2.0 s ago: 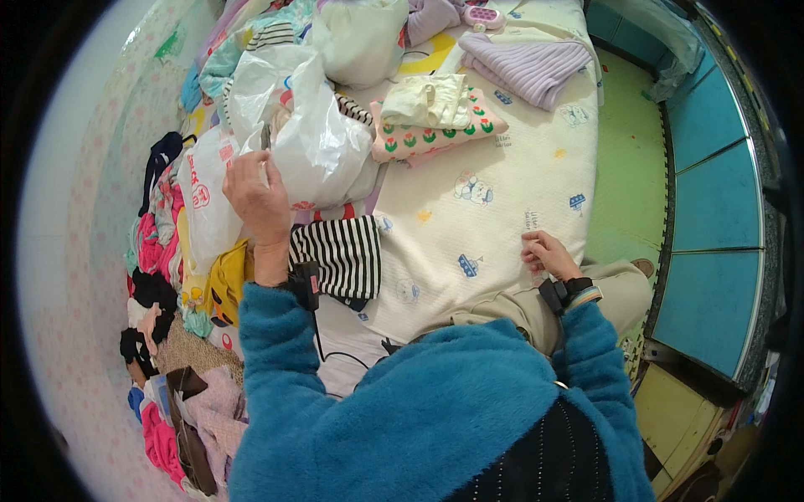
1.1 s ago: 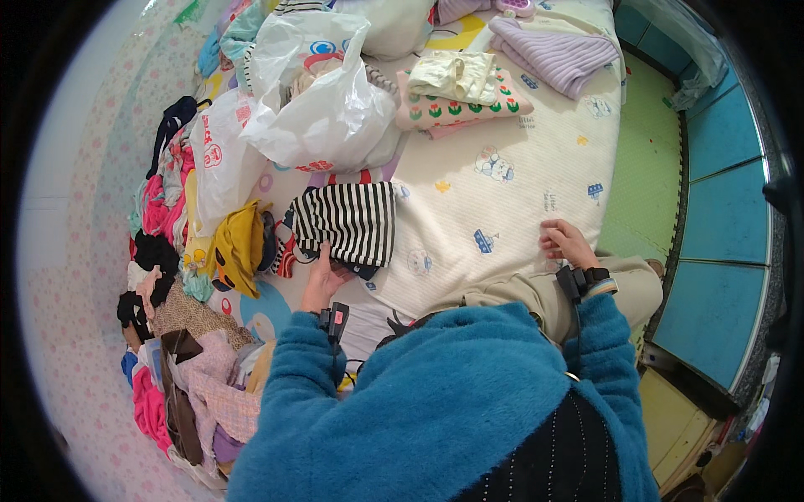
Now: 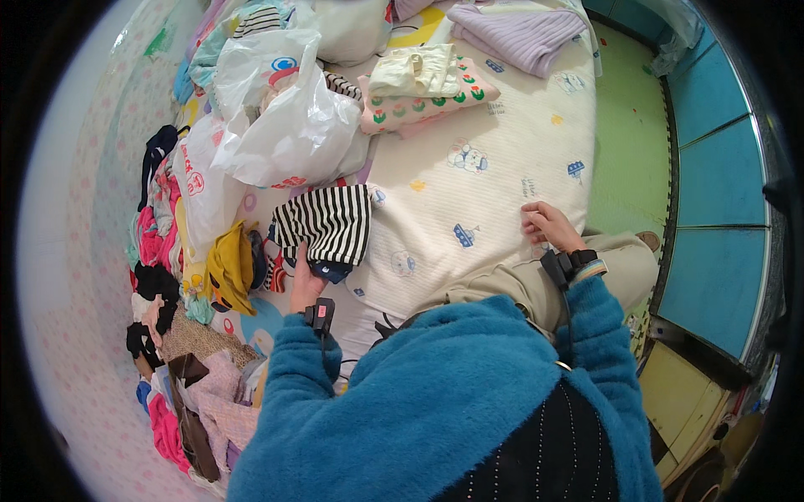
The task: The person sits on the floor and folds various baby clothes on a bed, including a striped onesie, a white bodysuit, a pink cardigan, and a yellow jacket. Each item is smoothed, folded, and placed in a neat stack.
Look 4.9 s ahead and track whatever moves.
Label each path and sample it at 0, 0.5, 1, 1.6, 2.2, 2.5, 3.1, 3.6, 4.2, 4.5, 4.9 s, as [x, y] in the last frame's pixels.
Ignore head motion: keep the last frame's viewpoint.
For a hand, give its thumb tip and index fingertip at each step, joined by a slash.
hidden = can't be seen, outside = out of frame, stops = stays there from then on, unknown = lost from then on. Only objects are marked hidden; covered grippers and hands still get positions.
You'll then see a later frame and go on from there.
folded striped and navy clothes: [325, 226] [321, 218] [331, 223] [325, 215] [321, 235] [403, 229] [453, 29] [452, 54] [422, 5] [408, 66] [410, 69]
left hand: [303, 242]/[318, 240] [301, 242]/[315, 237] [336, 269]/[318, 240] [307, 235]/[330, 233] [316, 260]/[313, 246] [363, 233]/[374, 224] [417, 44]/[428, 38] [436, 65]/[440, 63] [395, 42]/[403, 33] [393, 93]/[401, 90] [396, 126]/[398, 122]

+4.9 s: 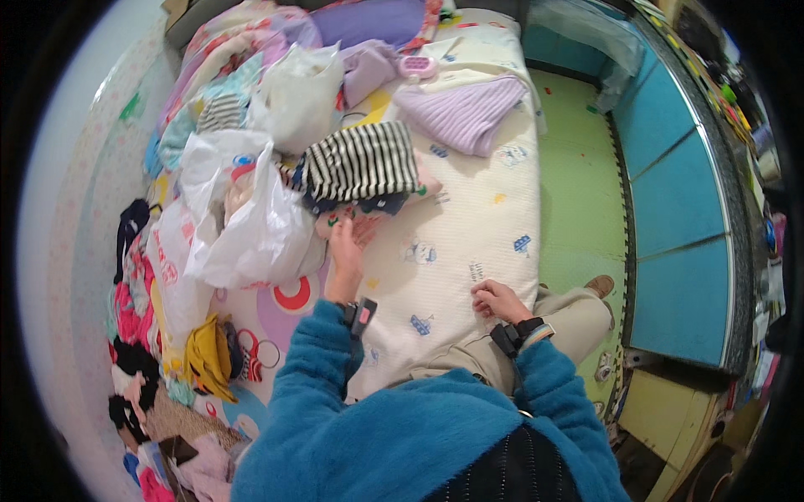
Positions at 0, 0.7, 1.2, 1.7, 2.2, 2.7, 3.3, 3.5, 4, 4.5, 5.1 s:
pink tweed jacket: [207, 474] [207, 474] [207, 474] [207, 474] [207, 474] [207, 474] [207, 474] [213, 480] [270, 421] [324, 314] [342, 274]
purple garment: hidden hidden hidden [284, 488] [284, 488] [284, 488] [284, 488] [284, 488] [253, 454] [363, 328] [320, 337]
tan garment: hidden [258, 460] [258, 460] [258, 460] [258, 460] [258, 460] [258, 460] [258, 460] [289, 491] [319, 386] [370, 369]
left hand: [349, 222]/[352, 217] [378, 308]/[373, 286] [387, 313]/[379, 288] [390, 318]/[382, 291] [389, 313]/[379, 285] [385, 312]/[375, 284] [224, 483]/[203, 469] outside [296, 434]/[276, 441] [335, 341]/[334, 331] [250, 258]/[237, 271]
right hand: [478, 292]/[474, 294] [493, 291]/[487, 294] [442, 264]/[437, 264] [425, 251]/[422, 256] [427, 248]/[423, 249] [427, 248]/[422, 248] [429, 243]/[423, 244] stops

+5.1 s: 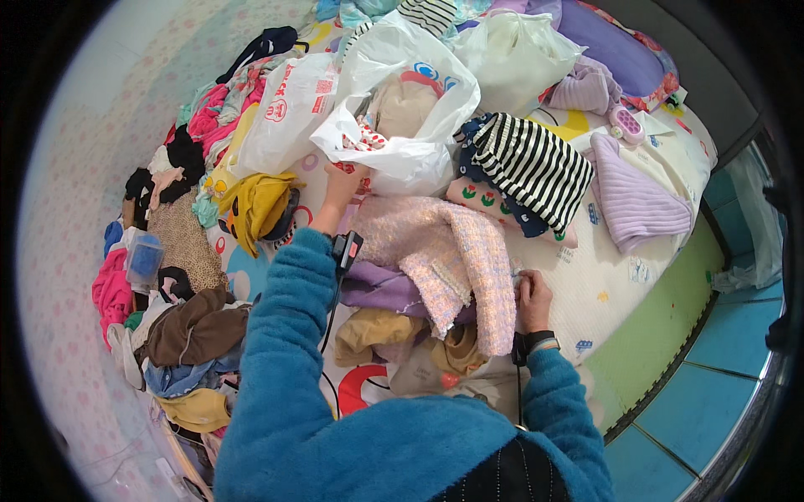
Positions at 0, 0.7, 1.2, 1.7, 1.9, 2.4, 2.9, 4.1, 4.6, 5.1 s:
open white plastic bag of clothes with blue logo: [400, 110] [401, 113] [371, 87] [312, 108] stops
mustard yellow corduroy garment: [258, 206] [258, 206] [258, 206] [258, 206] [261, 203] [352, 244] [340, 181] [432, 209] stops
bunch of brown and denim clothes: [195, 336] [195, 336] [195, 336] [195, 336] [195, 336] [195, 336] [195, 336] [224, 305] [228, 285] [236, 274]
left hand: [366, 158]/[344, 158] [397, 192]/[405, 193] [319, 110]/[321, 110] [275, 174]/[262, 164] [263, 213]/[252, 209] [353, 254]/[350, 242] [293, 193]/[303, 179] [232, 308]/[226, 312] [279, 250]/[265, 260] [356, 283]/[347, 268]
right hand: [526, 278]/[523, 275] [528, 276]/[525, 273] [529, 277]/[526, 274] [529, 276]/[527, 273] [530, 276]/[528, 273] [530, 276]/[527, 273] [519, 283]/[514, 272] [530, 298]/[524, 294] [535, 294]/[520, 291] [513, 304]/[507, 296]

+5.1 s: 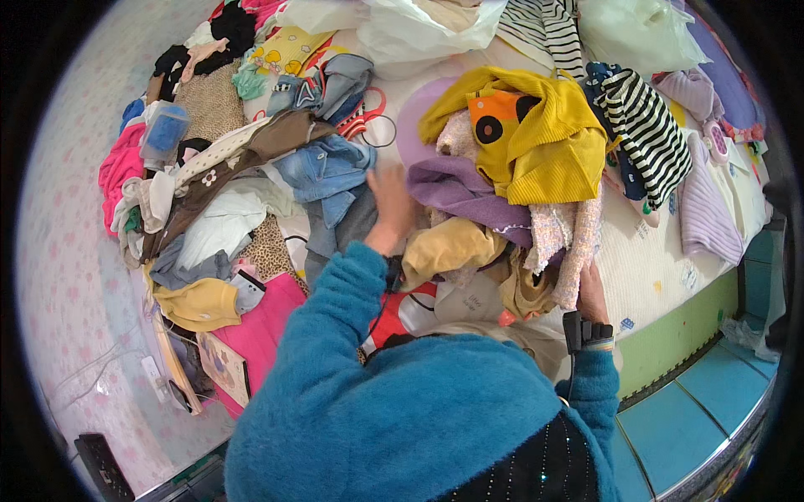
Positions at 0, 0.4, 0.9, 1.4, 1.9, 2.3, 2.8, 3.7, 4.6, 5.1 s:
folded pink tulip-print clothes: [643, 207] [643, 207] [643, 207] [643, 207] [643, 207] [643, 207] [643, 207] [643, 207] [643, 207] [599, 155]
pink tweed jacket: [564, 233] [564, 232] [481, 151] [497, 136] stops
purple garment: [464, 195] [460, 184] [373, 117] [401, 109] stops
tan garment: [467, 254] [479, 259] [401, 218] [432, 242] [432, 242] [432, 242] [432, 242] [432, 242] hidden hidden
mustard yellow corduroy garment: [530, 133] [530, 129] [481, 60] [523, 79] stops
left hand: [419, 184]/[413, 166] [460, 188]/[483, 190] [369, 175]/[379, 165] [400, 149]/[408, 136] [479, 245]/[498, 219] [476, 243]/[495, 217] [492, 241]/[508, 214] [539, 230]/[538, 212] [592, 138]/[585, 158] [595, 182]/[594, 139]
right hand: [579, 258]/[572, 247] [571, 257]/[563, 247] [486, 203]/[484, 181] [529, 266]/[522, 262] [549, 277]/[558, 267] [535, 273]/[548, 262] [547, 283]/[559, 273] [551, 310]/[571, 299] [555, 287]/[550, 285] [557, 287]/[554, 283]

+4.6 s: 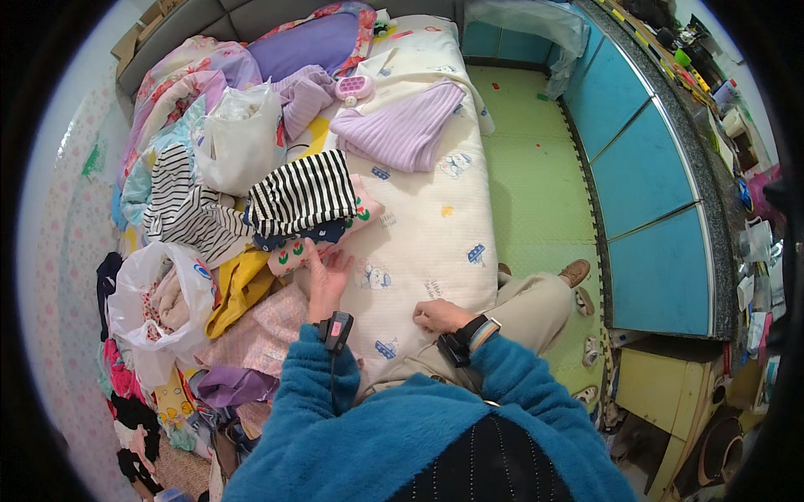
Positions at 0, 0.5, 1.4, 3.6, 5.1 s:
folded striped and navy clothes: [301, 197] [302, 200] [296, 184] [288, 185] [288, 185]
folded pink tulip-print clothes: [309, 248] [309, 250] [316, 234] [301, 231] [301, 231]
pink tweed jacket: [266, 333] [266, 333] [266, 333] [403, 299] [473, 244]
purple garment: [235, 385] [235, 385] [235, 385] [235, 385] [293, 343]
left hand: [305, 240]/[328, 243] [339, 252]/[311, 234] [301, 233]/[313, 219] [468, 308]/[481, 279] [267, 301]/[266, 287]
right hand: [417, 319]/[418, 319] [417, 317]/[416, 316] [420, 317]/[420, 316] [437, 283]/[419, 267] [526, 246]/[544, 214]

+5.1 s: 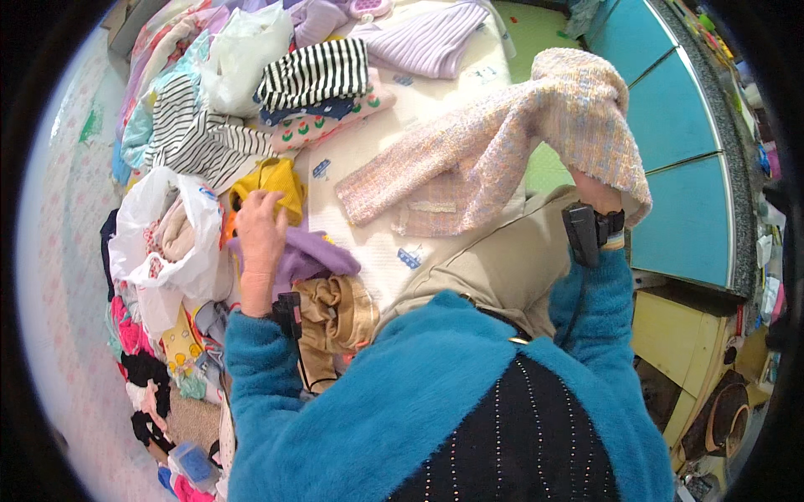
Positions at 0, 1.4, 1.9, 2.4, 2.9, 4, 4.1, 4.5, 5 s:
pink tweed jacket: [509, 141] [429, 171] [431, 177] [401, 117] [399, 193] [422, 171] [417, 174] [414, 171] [422, 161]
purple garment: [308, 255] [270, 279] stops
left hand: [280, 210]/[279, 195] [411, 127]/[420, 104] [342, 150]/[345, 144] [236, 131]/[228, 122] [254, 146]/[250, 147] [403, 128]/[416, 137] [394, 135]/[404, 138] [385, 122]/[394, 117] [388, 103]/[394, 100]
right hand: [562, 150]/[579, 120] [517, 132]/[521, 125] [536, 138]/[537, 129] [584, 57]/[594, 50] [560, 51]/[572, 39] [422, 234]/[425, 219] [437, 218]/[438, 206] [498, 196]/[499, 170] [530, 156]/[533, 144]

